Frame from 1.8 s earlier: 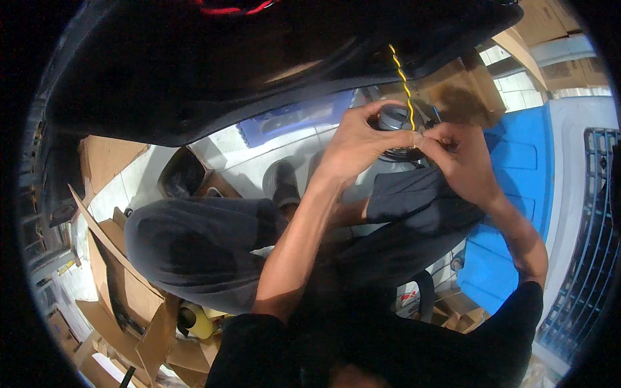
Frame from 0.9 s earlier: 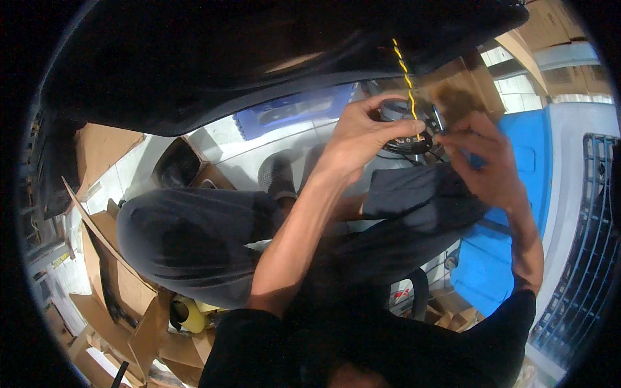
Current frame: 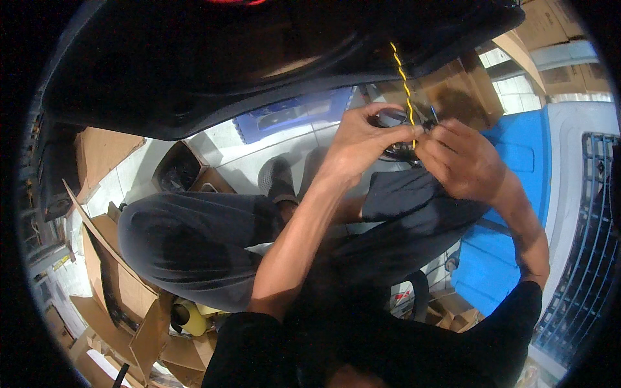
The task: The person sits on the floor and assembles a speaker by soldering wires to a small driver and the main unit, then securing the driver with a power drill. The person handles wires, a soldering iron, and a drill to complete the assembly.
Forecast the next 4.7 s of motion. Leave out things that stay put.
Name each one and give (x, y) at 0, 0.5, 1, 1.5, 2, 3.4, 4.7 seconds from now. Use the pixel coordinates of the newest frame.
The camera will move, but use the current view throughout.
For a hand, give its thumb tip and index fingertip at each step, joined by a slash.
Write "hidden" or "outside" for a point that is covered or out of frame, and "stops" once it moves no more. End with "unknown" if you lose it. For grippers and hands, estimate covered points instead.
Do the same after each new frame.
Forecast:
small round black speaker driver: (398, 132) (399, 128) (395, 129) (397, 138) (393, 131) (382, 117) (373, 103)
twisted yellow and black wire: (406, 89) (403, 87) (402, 87) (404, 90) (400, 87) (395, 88) (391, 80)
left hand: (419, 135)/(405, 119) (416, 131)/(404, 114) (413, 131)/(400, 113) (416, 127)/(408, 122) (414, 130)/(396, 108) (400, 142)/(388, 91) (377, 125)/(365, 79)
right hand: (432, 159)/(420, 148) (438, 158)/(430, 144) (418, 146)/(420, 142) (430, 149)/(424, 146) (414, 149)/(420, 142) (401, 141)/(406, 136) (406, 162)/(414, 152)

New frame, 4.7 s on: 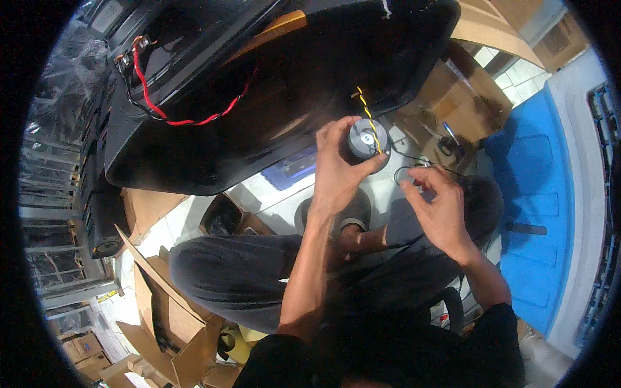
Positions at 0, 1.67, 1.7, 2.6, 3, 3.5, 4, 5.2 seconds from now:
left hand: (376, 158)/(355, 121) (368, 163)/(347, 130) (366, 165)/(345, 132) (149, 223)/(149, 213) (215, 261)/(214, 255) (272, 272)/(274, 271) (248, 256)/(239, 261) (195, 239)/(210, 233)
right hand: (406, 186)/(413, 176) (444, 230)/(444, 226) (461, 236)/(460, 232) (458, 179)/(458, 172) (410, 143)/(399, 136) (415, 141)/(400, 134) (433, 140)/(415, 134) (517, 117)/(508, 109)

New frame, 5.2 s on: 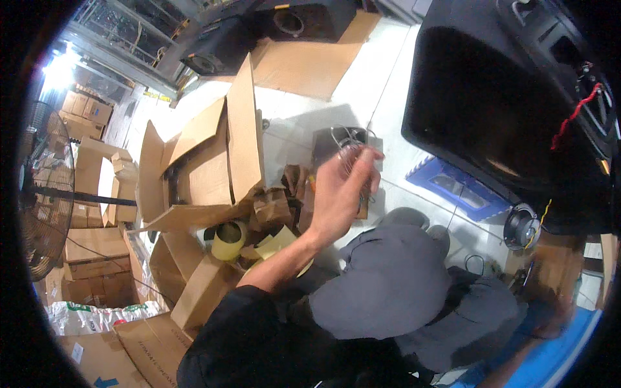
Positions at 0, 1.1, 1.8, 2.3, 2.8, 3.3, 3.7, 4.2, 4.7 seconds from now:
teal and white soldering iron: hidden (575, 279) (575, 276) (582, 288) (525, 354) (510, 295) (511, 298) (509, 292) (507, 294)
bundle of silver solder wire: (351, 150) (570, 279) (581, 260) (575, 253) (489, 232) (482, 266) (475, 246) (483, 275) (484, 276)
left hand: (368, 152)/(378, 161) (555, 308)/(554, 291) (574, 276)/(566, 267) (575, 281)/(574, 266) (493, 242)/(499, 236) (482, 256)/(499, 248) (481, 243)/(486, 240) (492, 261)/(495, 261) (491, 261)/(489, 261)
right hand: (569, 310)/(569, 299) (557, 309)/(564, 328) (561, 299)/(568, 320) (574, 307)/(580, 321) outside/(522, 375) (527, 313)/(523, 300) (525, 317)/(523, 302) (524, 307)/(519, 295) (525, 306)/(518, 295)

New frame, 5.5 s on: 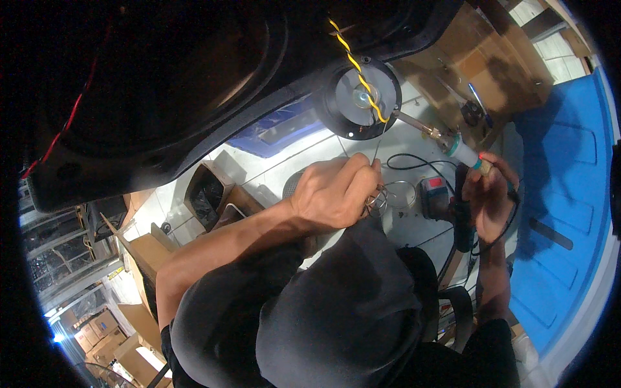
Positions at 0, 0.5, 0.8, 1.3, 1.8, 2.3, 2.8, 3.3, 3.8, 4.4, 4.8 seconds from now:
teal and white soldering iron: (464, 153) (463, 158) (462, 158) (462, 158) (461, 155) (459, 153) (457, 158) (459, 159) (459, 159) (459, 160) (478, 174)
bundle of silver solder wire: (382, 199) (383, 198) (385, 193) (385, 189) (371, 201) (369, 202) (378, 197) (386, 187) (388, 184) (367, 201) (299, 193)
left hand: (373, 176)/(371, 171) (373, 175)/(372, 167) (373, 175)/(372, 169) (373, 174)/(374, 164) (367, 171)/(357, 182) (363, 173)/(362, 182) (377, 172)/(370, 177) (375, 174)/(381, 160) (374, 176)/(383, 161) (366, 181)/(374, 170) (331, 182)/(329, 168)
right hand: (493, 167)/(477, 152) (489, 178)/(477, 157) (488, 181)/(476, 158) (489, 179)/(475, 158) (490, 175)/(473, 157) (490, 168)/(471, 154) (489, 178)/(470, 159) (490, 178)/(470, 160) (491, 181)/(472, 158) (490, 183)/(470, 164) (509, 198)/(494, 178)

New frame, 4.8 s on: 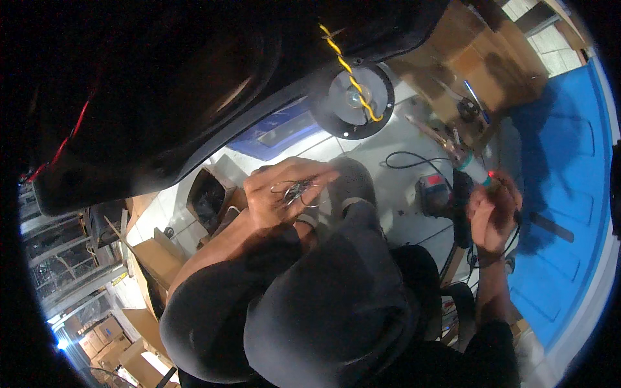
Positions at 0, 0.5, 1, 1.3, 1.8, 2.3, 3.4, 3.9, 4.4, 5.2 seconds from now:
teal and white soldering iron: (474, 169) (433, 180) (426, 179) (425, 177) (425, 176) (443, 185) (419, 176) stops
bundle of silver solder wire: (297, 192) (303, 183) (304, 182) (310, 182) (310, 181) (295, 181) (310, 179) (313, 179) (314, 176) (295, 179)
left hand: (328, 181)/(326, 167) (324, 178)/(328, 159) (325, 179)/(329, 158) (329, 178)/(332, 159) (328, 177)/(330, 159) (322, 169)/(324, 158) (330, 174)/(332, 155) (334, 175)/(336, 155) (334, 171)/(336, 151) (319, 169)/(319, 155)
right hand: (505, 191)/(490, 172) (464, 199)/(445, 186) (456, 193)/(436, 183) (457, 190)/(436, 182) (456, 189)/(436, 180) (472, 203)/(455, 189) (451, 189)/(430, 179) stops

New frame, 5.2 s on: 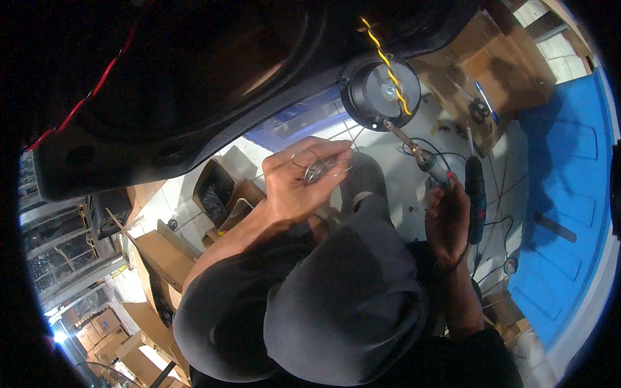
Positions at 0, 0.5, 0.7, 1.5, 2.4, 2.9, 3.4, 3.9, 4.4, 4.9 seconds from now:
teal and white soldering iron: (438, 171) (438, 173) (441, 181) (542, 223) (506, 190) (448, 69) (414, 42) (439, 22) (566, 135) (578, 155)
bundle of silver solder wire: (319, 169) (314, 168) (309, 170) (273, 152) (273, 159) (295, 167) (286, 168) (293, 167) (300, 165) (299, 161)
left hand: (343, 160)/(344, 146) (339, 158)/(340, 144) (338, 156)/(337, 143) (303, 143)/(299, 130) (299, 153)/(296, 143) (317, 165)/(318, 159) (305, 163)/(306, 158) (312, 167)/(312, 160) (318, 165)/(319, 159) (318, 159)/(318, 152)
right hand: (463, 185)/(446, 173) (462, 189)/(446, 177) (466, 198)/(450, 184) (542, 239)/(545, 228) (502, 192)/(507, 183) (443, 71)/(437, 53) (407, 41)/(402, 38) (446, 39)/(442, 27) (583, 161)/(570, 131) (587, 197)/(586, 161)

